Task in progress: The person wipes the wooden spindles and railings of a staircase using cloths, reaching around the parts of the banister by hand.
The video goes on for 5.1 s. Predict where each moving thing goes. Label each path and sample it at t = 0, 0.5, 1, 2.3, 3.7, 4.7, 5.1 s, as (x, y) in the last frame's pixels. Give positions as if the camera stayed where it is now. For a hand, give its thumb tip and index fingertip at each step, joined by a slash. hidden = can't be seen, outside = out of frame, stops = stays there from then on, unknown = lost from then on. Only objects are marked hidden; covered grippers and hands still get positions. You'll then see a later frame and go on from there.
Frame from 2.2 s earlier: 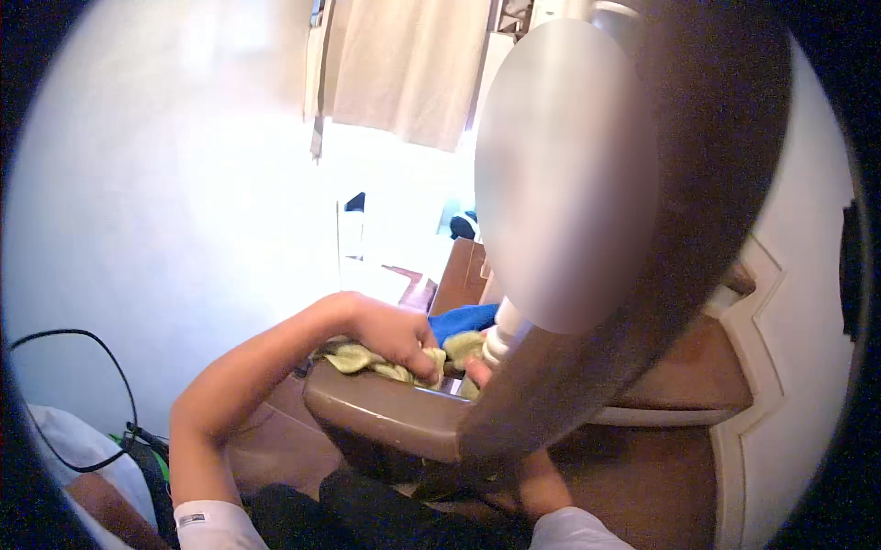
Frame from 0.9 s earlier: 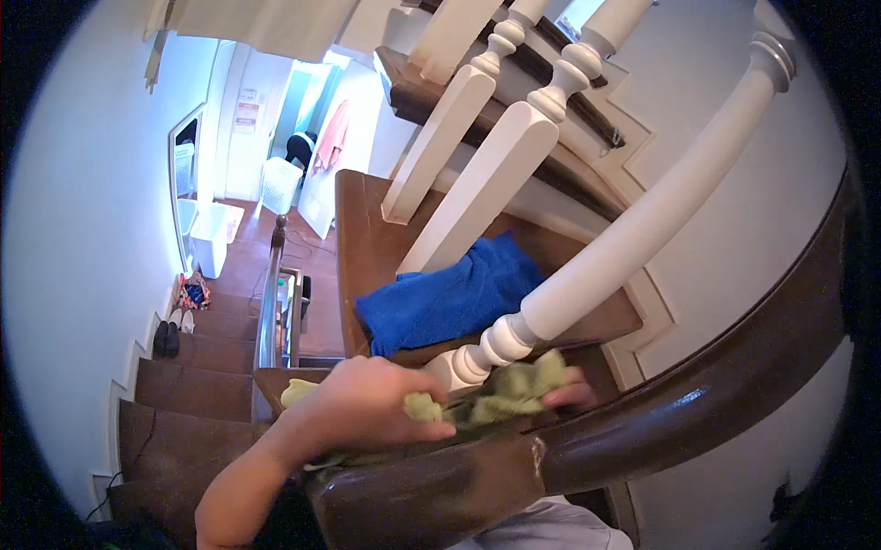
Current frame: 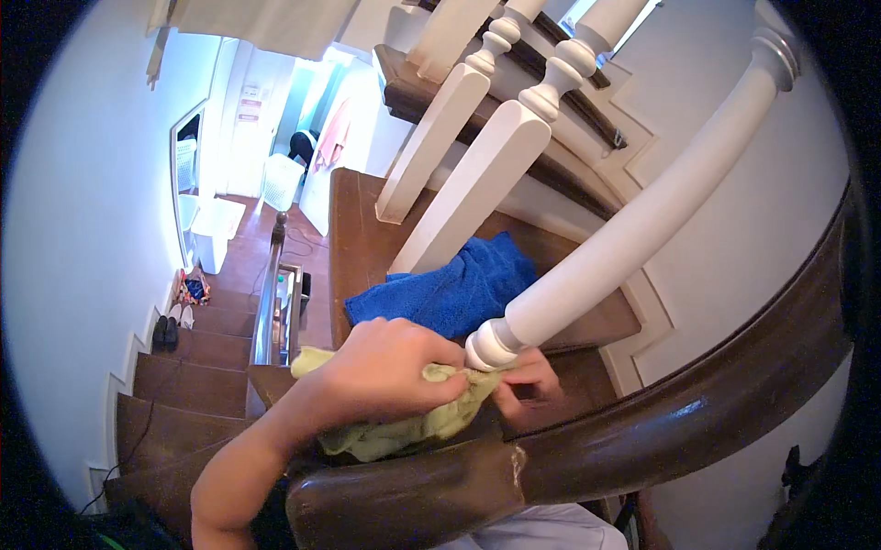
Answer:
yellow-green cloth: (406, 419) (415, 414) (425, 421) (413, 407) (395, 433) (381, 394) (382, 390)
left hand: (463, 381)/(442, 368) (472, 363)/(455, 369) (479, 373)/(464, 375) (458, 354)/(436, 351) (441, 400)/(426, 388) (465, 351)/(459, 341) (437, 383)/(432, 373)
right hand: (489, 380)/(505, 377) (511, 356)/(521, 358) (528, 359)/(535, 365) (497, 383)/(514, 378) (472, 394)/(495, 381) (451, 506)/(476, 508) (436, 497)/(462, 509)

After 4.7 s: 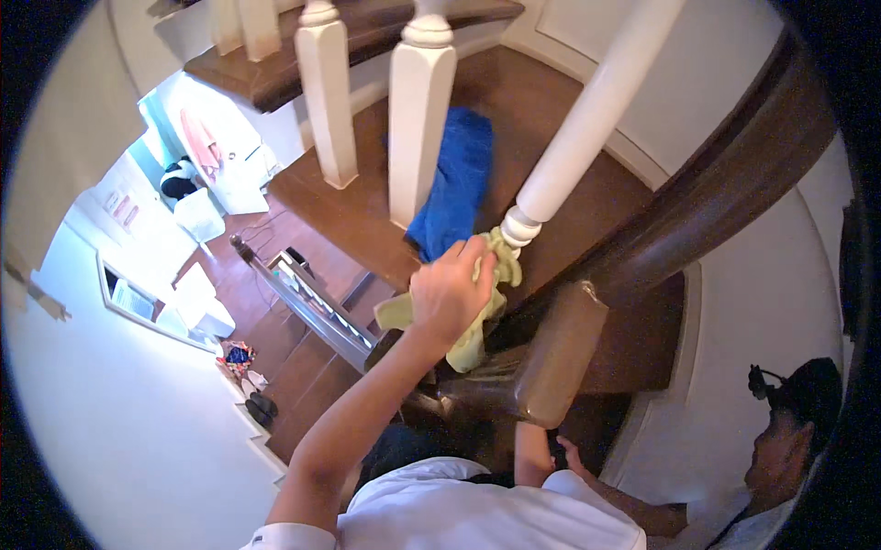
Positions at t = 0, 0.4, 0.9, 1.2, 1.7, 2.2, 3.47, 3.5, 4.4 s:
yellow-green cloth: (468, 323) (460, 315) (450, 314) (415, 375) (355, 316) (357, 216) (362, 217) stops
yellow-green cloth: hidden hidden hidden hidden (509, 324) (494, 305) (509, 281) (509, 280) (545, 245)
left hand: (489, 255)/(479, 249) (484, 280)/(475, 275) (484, 279)/(480, 278) (428, 365)/(435, 359) (351, 264)/(360, 258) (350, 159)/(367, 159) (356, 156)/(374, 165) (356, 156)/(374, 165) (355, 163)/(371, 169)
right hand: (551, 332)/(564, 318) (536, 333)/(557, 325) (534, 318)/(571, 310) (513, 433)/(531, 422) (497, 312)/(528, 301) (472, 289)/(500, 282) (527, 246)/(545, 234) (527, 247)/(545, 235) (538, 217)/(559, 219)

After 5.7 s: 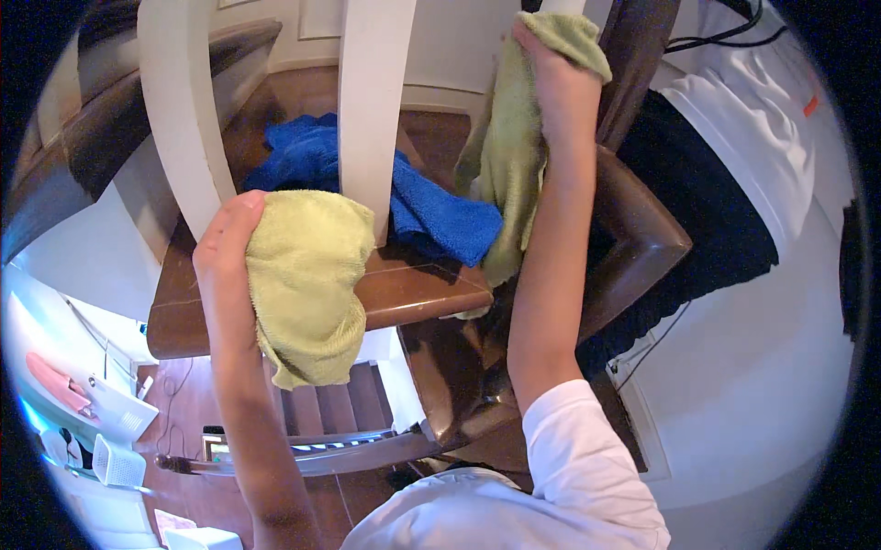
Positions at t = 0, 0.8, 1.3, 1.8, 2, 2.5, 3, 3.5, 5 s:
yellow-green cloth: (308, 282) (310, 287) (314, 287) (307, 290) (311, 284) (480, 254) (475, 259) (476, 262) (497, 261)
yellow-green cloth: (516, 137) (526, 119) (497, 179) (501, 218) (485, 228) (530, 179) (534, 190) (524, 191) (543, 199)
left hand: (249, 199)/(267, 197) (253, 203)/(270, 202) (255, 204)/(273, 203) (248, 204)/(265, 205) (267, 196)/(275, 193) (487, 140)/(473, 138) (494, 139)/(480, 133) (485, 140)/(474, 138) (497, 134)/(482, 101)
right hand: (512, 33)/(532, 29) outside (496, 102)/(517, 97) (488, 142)/(511, 122) (480, 157)/(479, 145) (499, 179)/(493, 161) (488, 185)/(504, 164) (485, 191)/(495, 170) (502, 197)/(477, 184)

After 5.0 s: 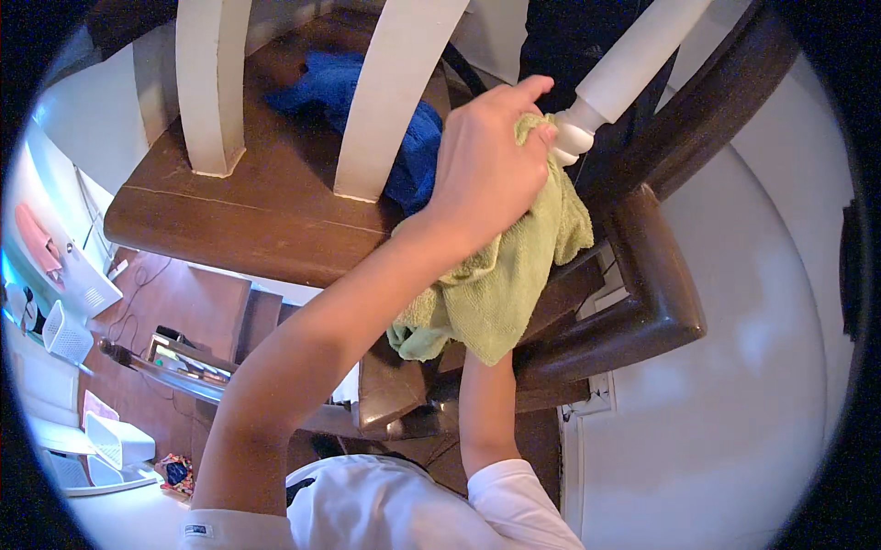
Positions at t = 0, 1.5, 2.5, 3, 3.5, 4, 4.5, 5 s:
yellow-green cloth: (496, 268) (462, 257) (323, 264) (367, 255) (366, 248) (340, 229) (327, 204) (335, 204)
yellow-green cloth: (571, 223) (553, 153) (454, 301) (451, 301) (486, 271) (483, 182) (488, 154) (544, 204)
left hand: (549, 127)/(545, 87) (486, 159)/(460, 114) (325, 119)/(307, 106) (366, 139)/(350, 128) (368, 141)/(354, 129) (339, 144)/(329, 132) (337, 143)/(327, 129) (343, 147)/(336, 127)
right hand: (528, 203)/(506, 180) (517, 129)/(544, 130) (486, 227)/(498, 210) (476, 215)/(499, 199) (513, 160)/(509, 152) (488, 123)/(497, 122) (485, 115)/(494, 123) (527, 183)/(539, 176)

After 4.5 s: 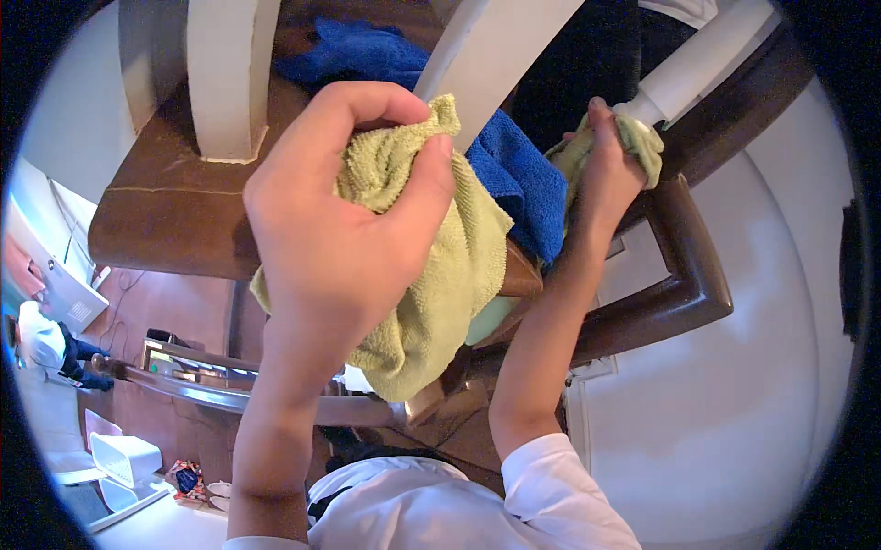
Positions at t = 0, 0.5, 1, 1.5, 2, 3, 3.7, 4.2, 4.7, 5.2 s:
yellow-green cloth: (427, 261) (449, 265) (569, 342) (592, 261) (584, 253) (545, 352) (600, 272) (655, 244) (537, 311) (441, 320)
yellow-green cloth: (585, 154) (636, 219) (558, 280) (472, 338) (472, 339) (607, 345) (619, 464) (692, 370) (738, 300) (722, 317)
left hand: (434, 141)/(416, 115) (450, 153)/(438, 113) (674, 177)/(653, 169) (645, 131)/(619, 130) (630, 124)/(617, 126) (566, 247)/(556, 221) (603, 250)/(606, 214) (677, 201)/(664, 158) (530, 325)/(531, 297) (549, 268)/(573, 231)
right hand: (588, 105)/(590, 114) (623, 194)/(626, 181) (637, 224)/(610, 192) (631, 226)/(599, 189) (628, 232)/(590, 191) (608, 317)/(612, 301) (656, 462)/(665, 432) (747, 366)/(745, 333) (715, 332)/(714, 298) (707, 330)/(710, 303)

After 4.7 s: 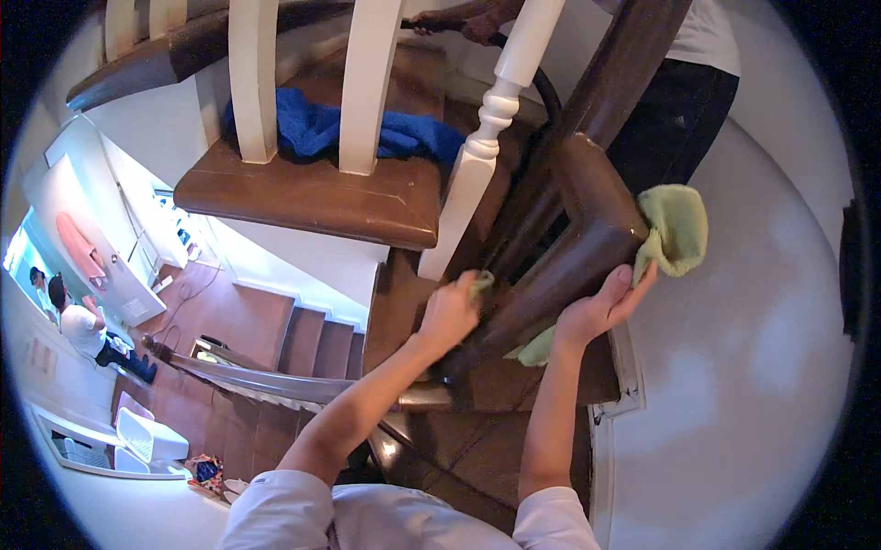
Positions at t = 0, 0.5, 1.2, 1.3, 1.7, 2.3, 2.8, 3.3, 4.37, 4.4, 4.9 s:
yellow-green cloth: (480, 285) (339, 230) (385, 237) (373, 266) (224, 371) (301, 338) (183, 285) (185, 223) (188, 189) (185, 192) (276, 168)
yellow-green cloth: (668, 234) (658, 261) (644, 283) (648, 286) (648, 288) (647, 290) (593, 315) (589, 313) (584, 316) (583, 316) (580, 322)
blue cloth: (330, 131) (330, 131) (316, 122) (339, 122) (346, 221) (398, 319) (266, 261) (219, 251) (236, 207) (236, 209) (192, 202)
left hand: (475, 297)/(473, 271) (428, 211)/(430, 179) (431, 163)/(417, 160) (426, 197)/(411, 188) (261, 320)/(261, 304) (332, 291)/(332, 267) (133, 198)/(139, 182) (228, 147)/(225, 130) (213, 123)/(222, 90) (214, 115)/(220, 80) (333, 57)/(324, 41)
right hand: (630, 266)/(648, 246) (626, 269)/(649, 255) (620, 269)/(633, 257) (625, 271)/(639, 258) (625, 271)/(635, 260) (627, 271)/(628, 259) (548, 298)/(580, 287) (543, 293)/(585, 286) (537, 301)/(574, 291) stops

